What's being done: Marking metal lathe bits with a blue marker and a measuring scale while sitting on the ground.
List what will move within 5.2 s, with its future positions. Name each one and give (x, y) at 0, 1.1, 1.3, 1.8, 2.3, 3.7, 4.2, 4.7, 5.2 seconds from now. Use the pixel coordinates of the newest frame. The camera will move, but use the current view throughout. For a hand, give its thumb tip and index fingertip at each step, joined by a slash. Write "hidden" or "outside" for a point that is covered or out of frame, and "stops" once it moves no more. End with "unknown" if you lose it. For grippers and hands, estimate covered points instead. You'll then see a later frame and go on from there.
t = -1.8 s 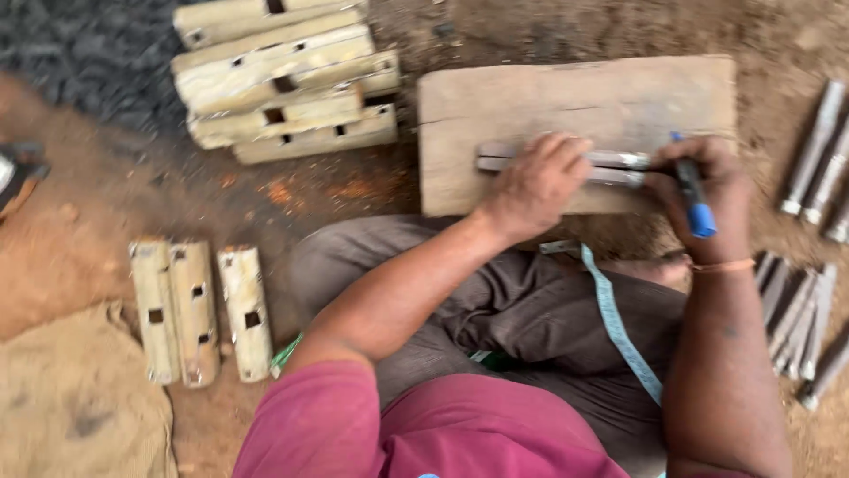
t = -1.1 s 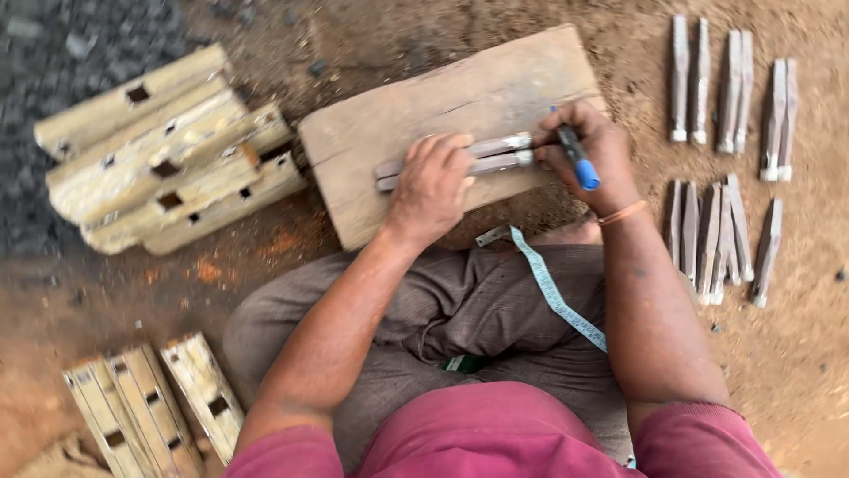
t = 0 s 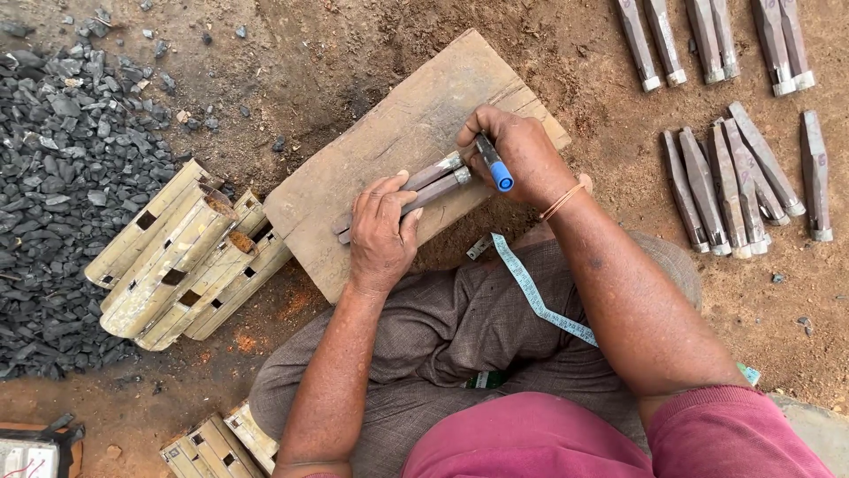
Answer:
blue marker: (492, 159) (560, 283) (546, 281) (482, 261) (633, 102) (567, 90) (557, 96) (552, 103) (564, 97)
measuring tape: (531, 295) (533, 272) (517, 243) (438, 229) (464, 168) (447, 145) (443, 149) (438, 154) (446, 154)
tapered metal bit: (422, 178) (393, 194) stops
tapered metal bit: (430, 194) (402, 205) stops
left hand: (419, 214)/(411, 197) (504, 240)/(518, 235) (513, 246)/(516, 232) (441, 226)/(436, 217) (384, 213)/(389, 200) (385, 166)/(384, 163) (378, 179)/(378, 171) (372, 185)/(372, 176) (383, 187)/(382, 184)
right hand: (465, 156)/(467, 143) (532, 272)/(537, 252) (534, 274)/(535, 252) (461, 264)/(459, 235) (561, 112)/(573, 91) (531, 101)/(527, 78) (525, 102)/(523, 84) (518, 104)/(520, 93) (526, 100)/(531, 88)

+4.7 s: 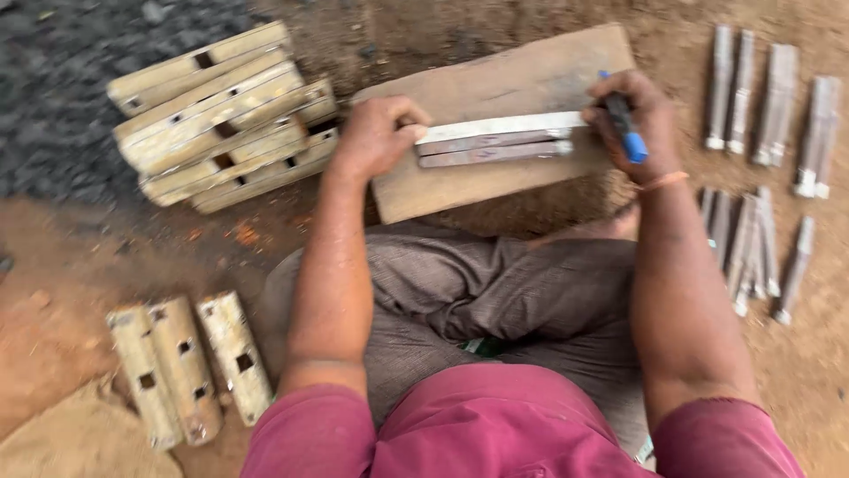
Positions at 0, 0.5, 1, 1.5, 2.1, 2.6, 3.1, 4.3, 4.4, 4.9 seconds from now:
right hand: (589, 110)/(599, 100) (597, 109)/(609, 100) (593, 116)/(604, 100) (590, 120)/(595, 103) (599, 97)/(611, 94) (629, 81)/(625, 89) (597, 100)/(602, 90) (630, 92)/(622, 95) (607, 107)/(617, 97) (599, 106)/(604, 98)

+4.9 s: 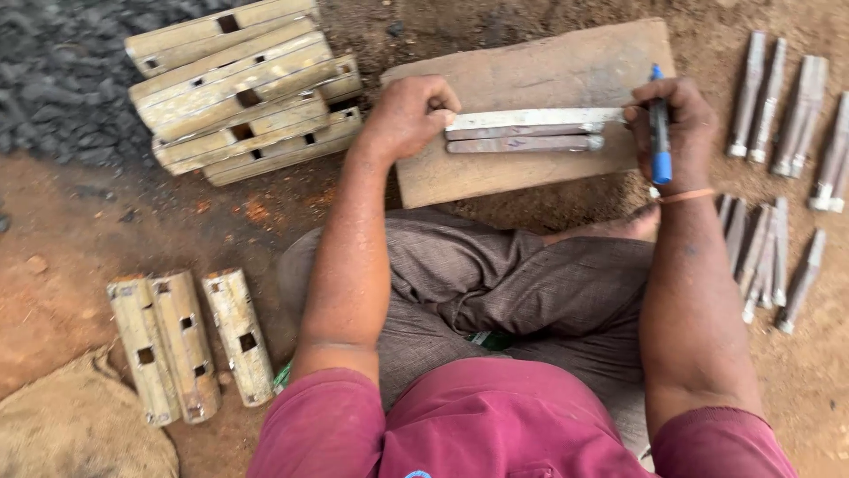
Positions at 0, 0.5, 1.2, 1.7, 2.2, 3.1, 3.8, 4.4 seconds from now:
blue marker: (658, 125) (663, 120) (825, 183) (765, 330) (611, 144) (686, 132) (690, 135) (699, 132)
measuring tape: (537, 118) (540, 111) (729, 108) (693, 345) hidden hidden hidden hidden
tapered metal bit: (523, 131) (523, 131) (523, 131) (516, 129) (534, 124) (649, 86) (661, 90) (668, 79)
tapered metal bit: (524, 145) (524, 145) (524, 145) (516, 151) (526, 153) (636, 114) (675, 133) (695, 137)
bamboo tube with square holes: (235, 86) (235, 86) (235, 86) (235, 86) (235, 86) (407, 91) (528, 64) (505, 69)
left hand: (454, 119)/(454, 113) (454, 113)/(455, 105) (474, 101)/(461, 94) (474, 173)/(471, 126) (298, 216)/(259, 178) (356, 113)/(376, 60) (609, 118)/(551, 44) (546, 116)/(514, 28)
right hand: (634, 105)/(642, 97) (634, 101)/(645, 89) (792, 144)/(813, 150) (771, 308)/(772, 303) (571, 157)/(587, 110) (651, 134)/(685, 98) (657, 139)/(693, 102) (666, 123)/(701, 94)

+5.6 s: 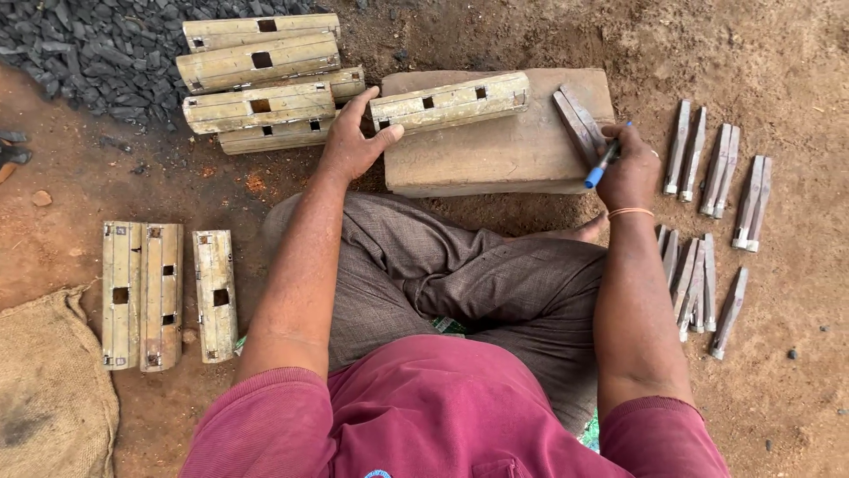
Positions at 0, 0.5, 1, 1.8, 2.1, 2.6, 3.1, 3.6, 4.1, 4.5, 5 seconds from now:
blue marker: (606, 158) (607, 168) (617, 166) (559, 200) (529, 173) (532, 170) (599, 175) (572, 157) (556, 159) stops
tapered metal bit: (585, 119) (592, 124) (599, 131) (525, 150) (511, 137) (513, 138) (590, 119) (580, 103) stops
bamboo tube with square holes: (448, 104) (442, 102) (441, 96) (440, 113) (438, 110) (439, 112) (439, 120) (450, 114) stops
left hand: (402, 130)/(373, 89) (402, 135)/(369, 85) (460, 139)/(443, 68) (464, 142)/(467, 88) (458, 143)/(467, 88) (459, 141)/(466, 89) (451, 150)/(456, 114) (462, 161)/(466, 113) stops
right hand: (602, 146)/(606, 136) (598, 159)/(615, 143) (607, 165)/(613, 151) (540, 190)/(556, 167) (534, 162)/(539, 149) (536, 165)/(536, 143) (597, 156)/(605, 139) (534, 143)/(544, 129) (524, 140)/(535, 135) stops

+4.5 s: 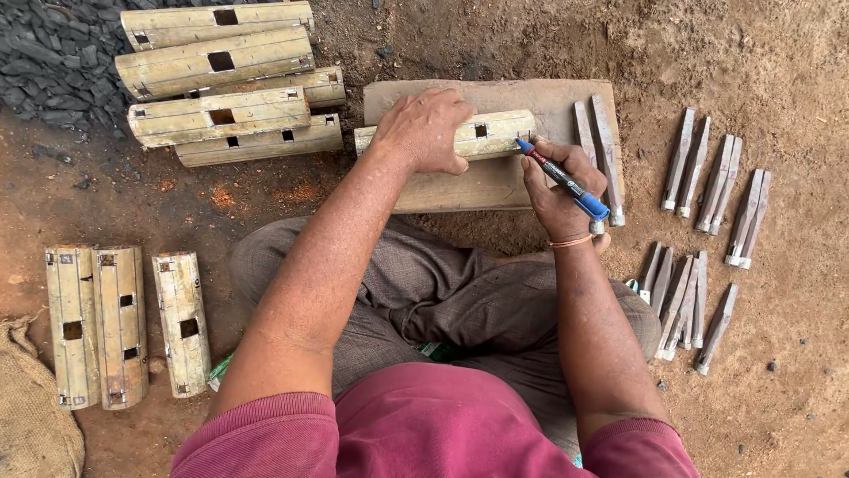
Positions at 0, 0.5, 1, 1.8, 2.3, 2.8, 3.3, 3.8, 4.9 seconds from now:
blue marker: (562, 179) (563, 179) (562, 182) (561, 177) (559, 176) (559, 180) (559, 176) (559, 179) (612, 161)
tapered metal bit: (608, 157) (608, 157) (608, 157) (608, 157) (608, 157) (608, 157) (608, 157) (608, 157) (630, 139)
right hand: (527, 156)/(541, 148) (527, 157)/(539, 149) (527, 158)/(537, 153) (525, 156)/(539, 149) (525, 156)/(539, 148) (527, 158)/(535, 154) (522, 156)/(536, 147) (524, 157)/(534, 151) (621, 158)/(628, 134)

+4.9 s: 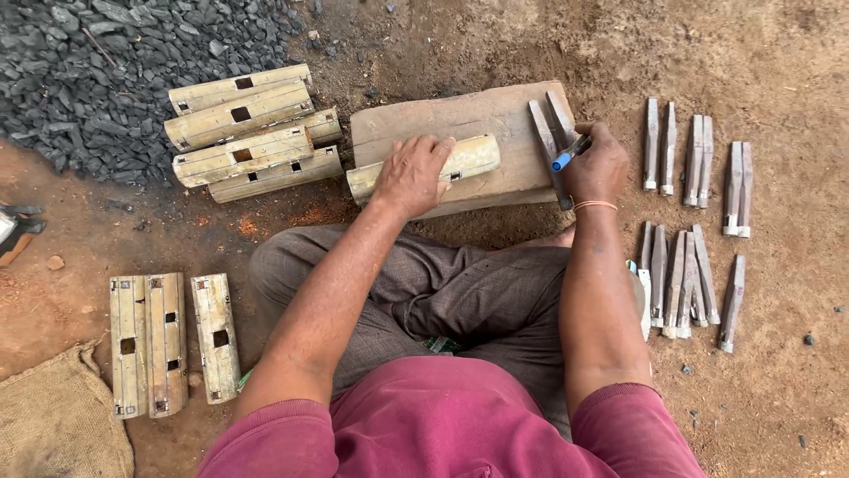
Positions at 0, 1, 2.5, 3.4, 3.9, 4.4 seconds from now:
blue marker: (572, 153) (515, 242) (544, 205) (522, 189) stops
tapered metal bit: (564, 122) (500, 190) (506, 136) stops
right hand: (579, 148)/(580, 127) (513, 236)/(512, 211) (511, 193)/(514, 177) (490, 178)/(498, 169) stops

